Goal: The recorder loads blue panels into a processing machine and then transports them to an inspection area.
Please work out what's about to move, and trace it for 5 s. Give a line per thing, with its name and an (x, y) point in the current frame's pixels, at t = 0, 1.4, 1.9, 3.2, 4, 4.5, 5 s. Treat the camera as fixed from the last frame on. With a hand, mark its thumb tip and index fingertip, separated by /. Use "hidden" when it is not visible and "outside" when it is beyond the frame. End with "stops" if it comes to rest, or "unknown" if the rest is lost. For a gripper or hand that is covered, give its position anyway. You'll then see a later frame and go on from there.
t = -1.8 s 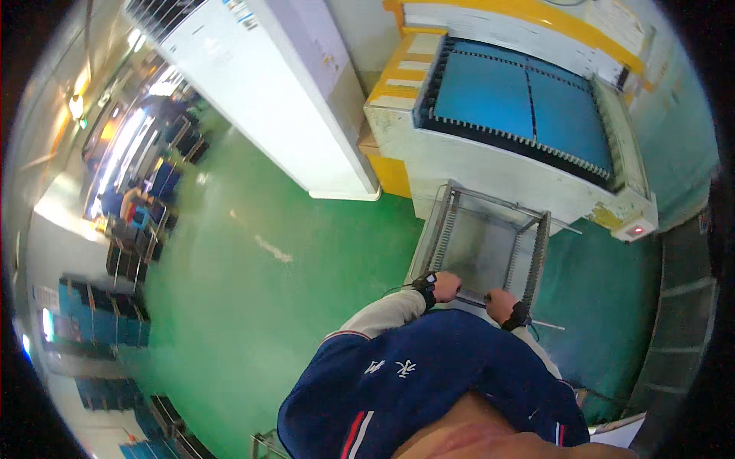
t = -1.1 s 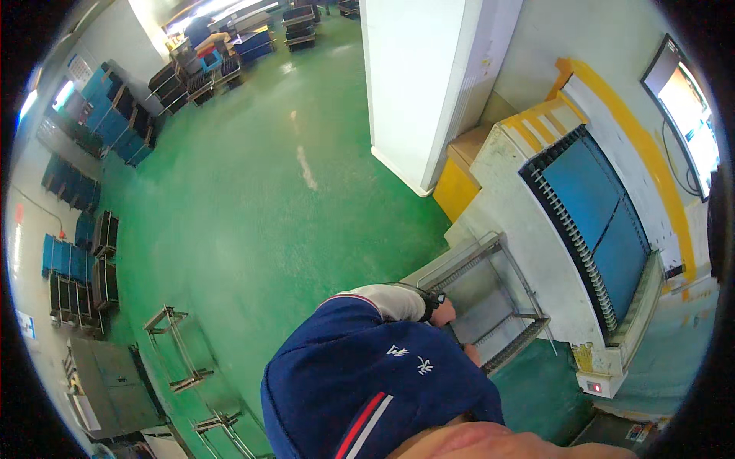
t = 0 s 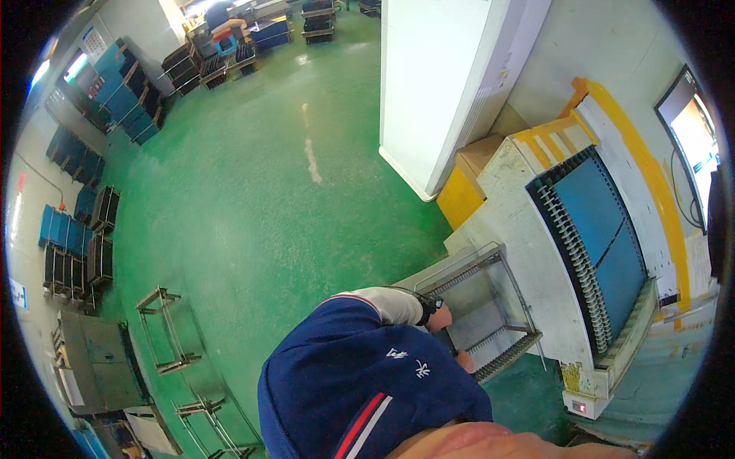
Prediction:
blue panel: (451, 341) (474, 346) (570, 320) (596, 297) (600, 289) (603, 289) (590, 293)
left hand: (437, 327)/(439, 325) (409, 301)/(415, 285) (408, 295)/(409, 285) (404, 294)/(406, 285) stops
right hand: (449, 356)/(453, 359) (476, 364)/(478, 367) (546, 352)/(544, 347) (553, 303)/(540, 304) (556, 293)/(545, 293) (559, 292)/(548, 291) (514, 349)/(500, 350)

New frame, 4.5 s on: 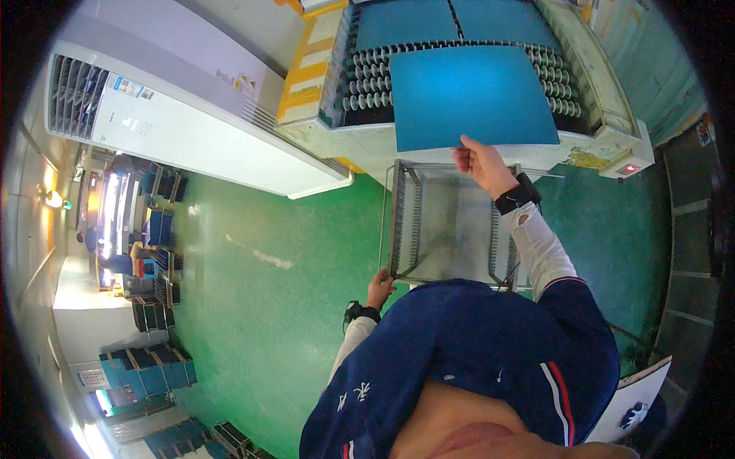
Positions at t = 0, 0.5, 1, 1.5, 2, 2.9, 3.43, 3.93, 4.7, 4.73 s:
slotted metal rack: (451, 225) (451, 225) (451, 225) (451, 225) (457, 231) (448, 247) (443, 253) (440, 250) (438, 241) (439, 239)
blue panel: (471, 98) (355, 105) stops
left hand: (391, 278)/(387, 269) (391, 277)/(388, 270) (393, 281)/(392, 276) (395, 280)/(393, 274) (398, 261)/(383, 240) (396, 284)/(374, 258) (394, 294)/(372, 268) (393, 294)/(370, 270) (390, 286)/(370, 264) (390, 287)/(371, 265)
right hand: (465, 137)/(458, 148) (503, 215)/(495, 228) (482, 289)/(482, 303) (474, 289)/(481, 292) (481, 292)/(485, 294) (473, 299)/(482, 307) (488, 289)/(495, 287) (466, 189)/(474, 189) (464, 177)/(466, 174) (463, 177)/(465, 174)

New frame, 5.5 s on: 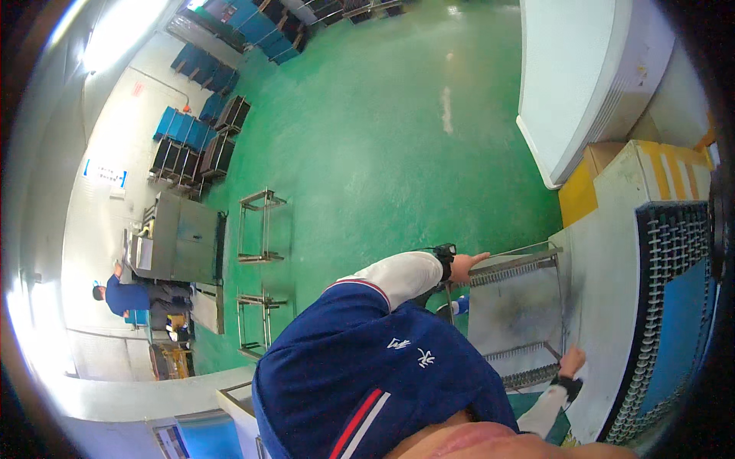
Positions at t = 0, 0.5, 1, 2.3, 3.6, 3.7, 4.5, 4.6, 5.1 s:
slotted metal rack: (517, 318) (504, 310) (400, 262) (233, 211) (211, 228) (211, 230) (223, 195) stops
left hand: (470, 282)/(489, 253) (486, 272)/(480, 269) (400, 241)/(399, 245) (236, 264)/(238, 267) (241, 266)/(243, 270) (243, 263)/(245, 268) (244, 230)/(245, 229) (246, 224)/(247, 222) (263, 161)/(266, 163)
right hand: (572, 352)/(573, 352) (520, 369)/(519, 376) (501, 309)/(505, 317) (293, 171)/(297, 165) (240, 203)/(244, 200) (239, 202)/(242, 199) (278, 174)/(282, 175) (280, 165)/(284, 166) (331, 150)/(333, 150)

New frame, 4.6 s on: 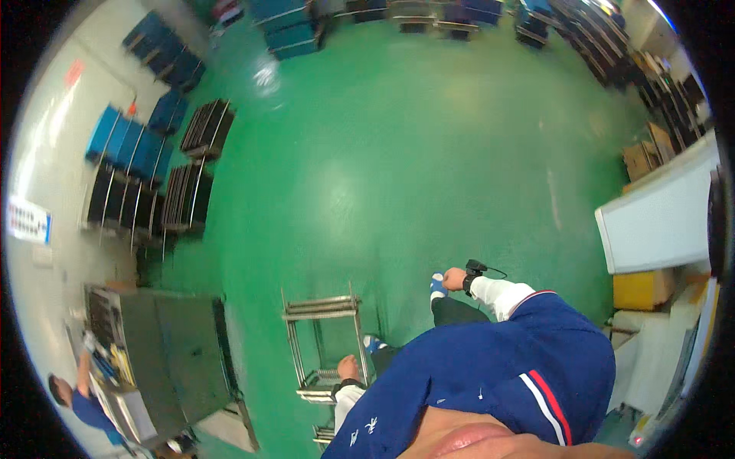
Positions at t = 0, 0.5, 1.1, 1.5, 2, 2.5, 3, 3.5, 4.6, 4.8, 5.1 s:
left hand: (356, 361)/(354, 357) (388, 264)/(387, 265) (409, 170)/(408, 171) (438, 114)/(435, 118) (453, 101)/(449, 102) (458, 72)/(457, 75) (470, 34)/(468, 37) (476, 35)/(475, 37) (482, 4)/(481, 6) stops
right hand: (446, 285)/(448, 285) (504, 262)/(504, 261) (517, 206)/(517, 210) (518, 191)/(518, 197) (537, 119)/(538, 123) (535, 99)/(534, 100) (527, 68)/(525, 70) (541, 59)/(541, 62) (524, 24)/(524, 26) (526, 28)/(526, 30) (529, 21)/(529, 23)

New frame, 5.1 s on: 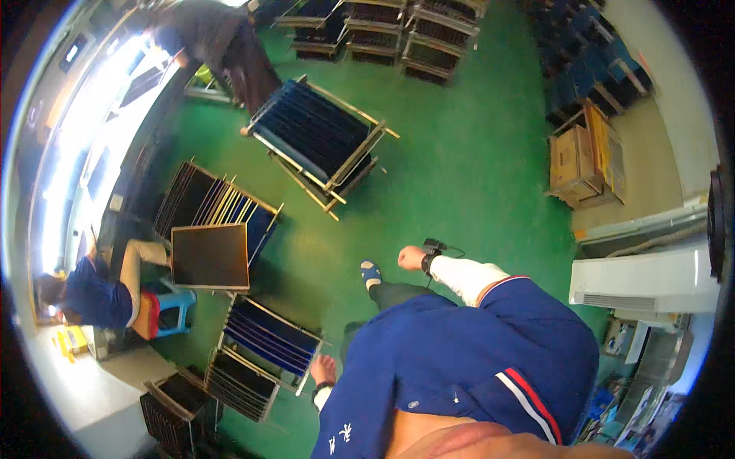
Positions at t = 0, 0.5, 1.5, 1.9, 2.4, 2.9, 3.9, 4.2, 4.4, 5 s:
glossy black panel with gold edges: (210, 256) (210, 256) (206, 251) (207, 252) (213, 252) (222, 254) (231, 253) (227, 252) (225, 253) (219, 256)
left hand: (318, 352)/(321, 351) (293, 300)/(299, 302) (237, 282)/(245, 287) (236, 283)/(245, 289) (230, 282)/(236, 290) (215, 278)/(220, 289) (213, 280)/(217, 289) (209, 280)/(214, 284) (207, 281)/(211, 285) (202, 278)/(206, 278)
right hand: (402, 265)/(402, 263) (410, 260)/(412, 262) (335, 245)/(336, 247) (332, 222)/(334, 223) (306, 250)/(308, 252) (287, 258)/(290, 261) (287, 267)/(291, 270) stops

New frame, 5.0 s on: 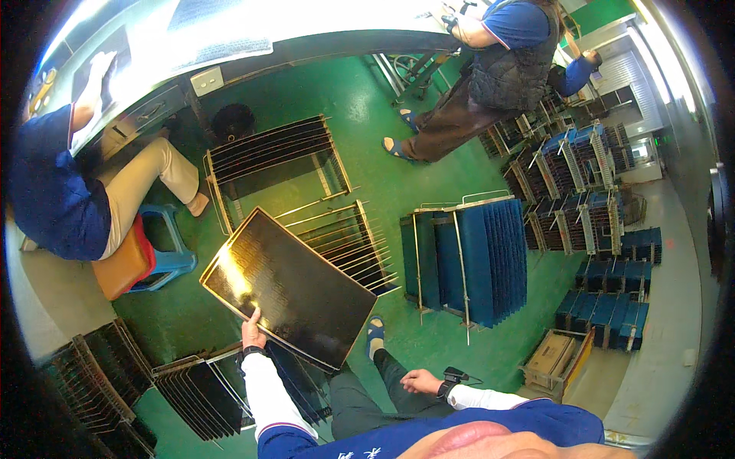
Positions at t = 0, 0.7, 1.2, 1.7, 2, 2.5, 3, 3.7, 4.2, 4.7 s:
glossy black panel with gold edges: (289, 289) (295, 290) (313, 292) (325, 309) (324, 312) (325, 313) (323, 305) (323, 310) (313, 329) (320, 395)
left hand: (258, 310)/(259, 308) (264, 315)/(267, 309) (273, 326)/(282, 319) (282, 345)/(293, 339) (280, 351)/(293, 343) (275, 357)/(292, 345) (259, 354)/(279, 336) (246, 365)/(265, 335) (238, 370)/(244, 337) (228, 401)/(241, 384)
right hand: (405, 383)/(401, 383) (404, 374)/(403, 375) (419, 346)/(415, 348) (414, 341)/(406, 347) (414, 341)/(407, 345) (417, 338)/(411, 336) (425, 333)/(419, 325) (435, 349)/(428, 337) (446, 367)/(439, 352) (446, 389)/(446, 378)

